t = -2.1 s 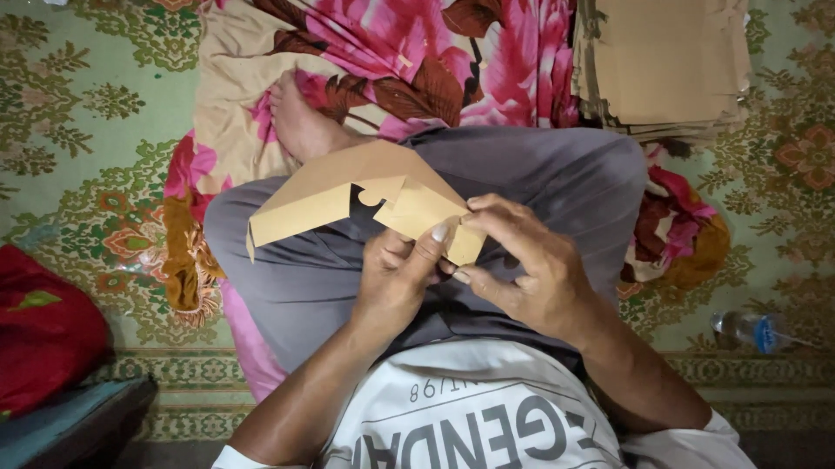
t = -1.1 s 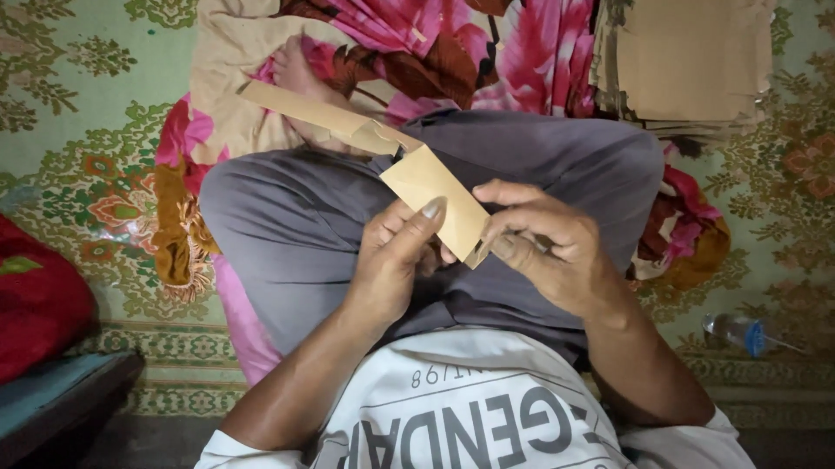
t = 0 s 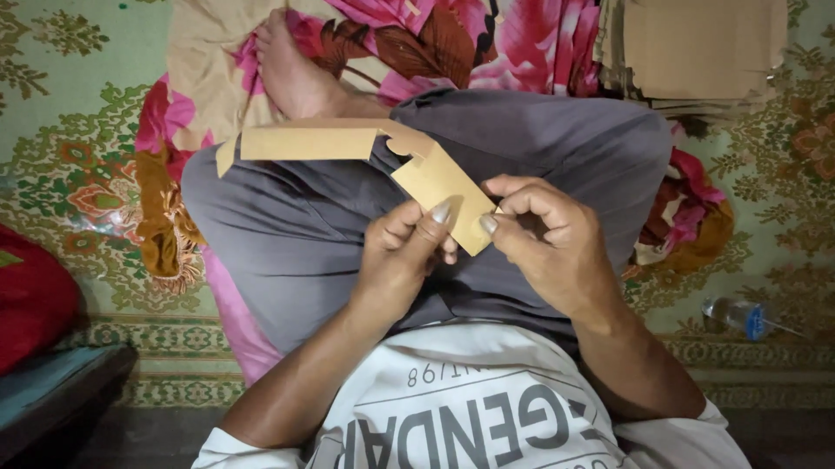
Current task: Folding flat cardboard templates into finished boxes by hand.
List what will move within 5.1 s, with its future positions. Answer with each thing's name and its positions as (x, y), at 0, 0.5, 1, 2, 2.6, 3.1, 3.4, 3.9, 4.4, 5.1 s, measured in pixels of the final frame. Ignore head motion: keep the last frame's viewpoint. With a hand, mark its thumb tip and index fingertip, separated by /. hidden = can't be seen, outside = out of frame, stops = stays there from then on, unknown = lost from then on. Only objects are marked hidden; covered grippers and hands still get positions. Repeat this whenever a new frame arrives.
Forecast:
brown cardboard box template: (398, 154) (400, 153) (399, 154) (377, 165) (399, 165) (443, 158) (376, 184) (352, 194) (389, 120) (499, 153)
left hand: (445, 210)/(454, 232) (446, 214)/(453, 229) (451, 217)/(456, 223) (454, 224)/(454, 227) (373, 168)/(400, 171) (346, 264)/(407, 200) (405, 241)/(418, 176) (371, 197)/(411, 187) (457, 219)/(426, 172) (530, 227)/(512, 241)
right hand: (490, 222)/(505, 227) (493, 216)/(504, 227) (481, 221)/(495, 213) (469, 219)/(473, 199) (502, 171)/(521, 136) (589, 156)/(595, 135) (513, 190)/(511, 159) (479, 176)/(473, 169) (468, 212)/(454, 187) (609, 232)/(568, 162)

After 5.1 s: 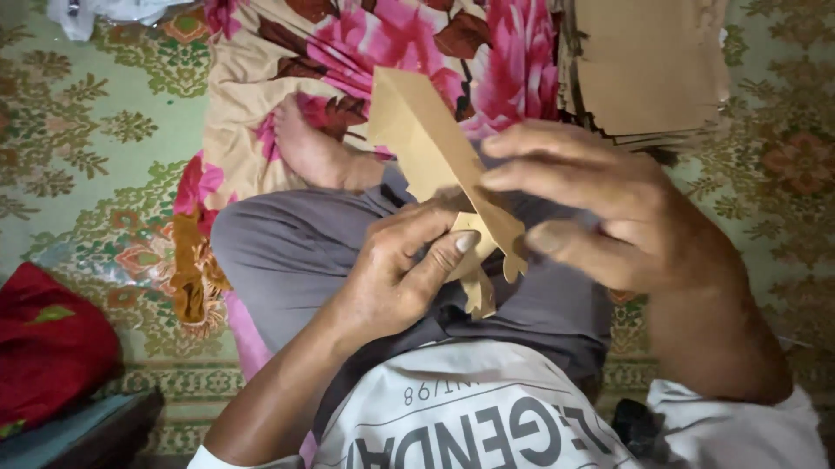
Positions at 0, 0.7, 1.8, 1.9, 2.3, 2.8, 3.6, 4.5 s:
brown cardboard box template: (444, 182) (513, 143) (468, 253) (467, 253) (458, 249) (457, 245) (450, 246) (435, 228)
left hand: (470, 235)/(465, 250) (499, 149)/(505, 146) (484, 288)/(491, 286) (484, 284)/(489, 281) (487, 280)/(488, 274) (498, 280)/(499, 269) (470, 275)/(476, 287) (434, 233)/(436, 251)
right hand: (529, 233)/(493, 184) (535, 104)/(538, 97) (526, 286)/(522, 271) (525, 284)/(520, 274) (526, 290)/(517, 283) (532, 296)/(518, 291) (529, 289)/(517, 283) (487, 255)/(515, 203)

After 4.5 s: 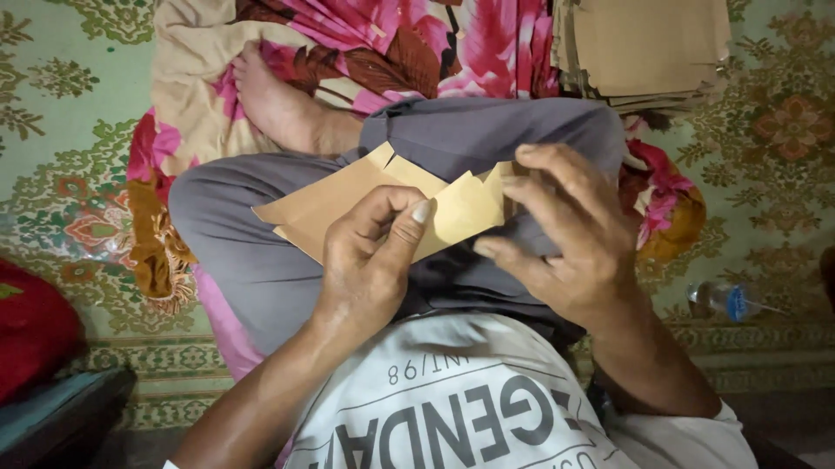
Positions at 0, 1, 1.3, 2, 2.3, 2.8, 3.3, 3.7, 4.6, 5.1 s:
brown cardboard box template: (424, 202) (413, 201) (409, 199) (404, 196) (403, 198) (405, 197) (405, 195) (399, 194) (397, 205) (411, 198)
left hand: (424, 207)/(426, 227) (422, 215)/(431, 218) (424, 217)/(432, 220) (415, 214)/(420, 211) (420, 217)/(425, 216) (422, 219)/(425, 215) (416, 212)/(420, 214) (419, 212)/(422, 210) (464, 254)/(461, 245) (439, 231)/(439, 231)
right hand: (482, 232)/(514, 174) (468, 207)/(460, 211) (467, 210)/(459, 214) (464, 207)/(454, 208) (462, 201)/(450, 208) (461, 211)/(452, 215) (453, 207)/(445, 211) (456, 209)/(444, 218) (454, 230)/(450, 222) (461, 201)/(466, 143)

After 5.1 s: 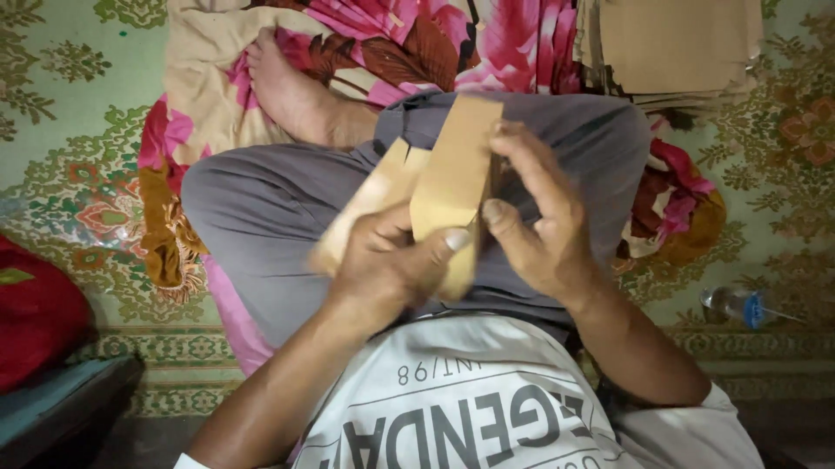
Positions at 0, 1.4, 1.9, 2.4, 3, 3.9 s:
brown cardboard box template: (431, 195) (494, 112) (497, 128) (441, 166) (415, 152) (431, 180)
left hand: (459, 230)/(459, 230) (504, 284)/(505, 249) (363, 237)/(334, 188) (365, 213)/(375, 219) (370, 204)/(390, 211) (343, 192)/(380, 202)
right hand: (484, 200)/(491, 140) (541, 142)/(559, 132) (537, 124)/(543, 110) (532, 133)/(526, 114) (390, 250)/(384, 243) (500, 271)/(493, 273)

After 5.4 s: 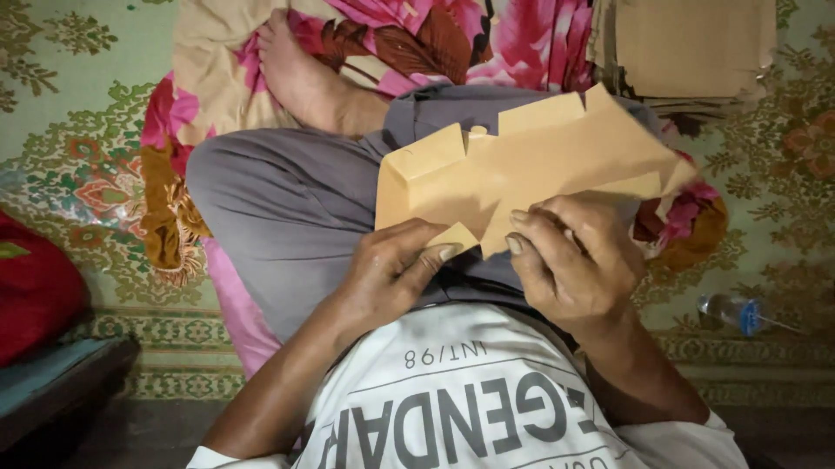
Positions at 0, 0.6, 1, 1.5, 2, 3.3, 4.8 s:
brown cardboard box template: (515, 169) (490, 167) (472, 160) (463, 158) (441, 159) (424, 170) (420, 177)
left hand: (450, 248)/(461, 234) (435, 243)/(446, 236) (434, 238)/(442, 237) (428, 226)/(442, 228) (440, 215)/(460, 221) (439, 226)/(445, 217) (439, 221)/(440, 214)
right hand: (521, 226)/(521, 215) (481, 220)/(476, 189) (477, 194)/(466, 192) (440, 225)/(461, 179) (466, 195)/(464, 183) (467, 211)/(461, 211) (467, 227)/(462, 217)

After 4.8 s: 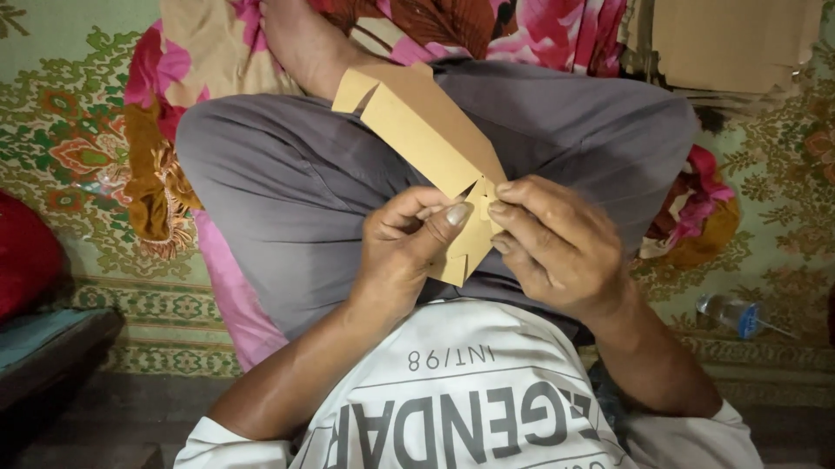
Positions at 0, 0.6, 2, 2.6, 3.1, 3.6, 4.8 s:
brown cardboard box template: (444, 163) (442, 160) (468, 209) (487, 174) (466, 192) (459, 192) (425, 190)
left hand: (460, 212)/(459, 204) (464, 212)/(468, 215) (375, 240)/(382, 207) (436, 259)/(383, 169) (428, 236)/(427, 190) (417, 228)/(427, 202) (468, 235)/(471, 249)
right hand: (495, 224)/(490, 212) (486, 216)/(504, 192) (615, 158)/(575, 170) (497, 223)/(492, 203) (461, 228)/(450, 208) (465, 226)/(460, 192) (479, 227)/(467, 216)

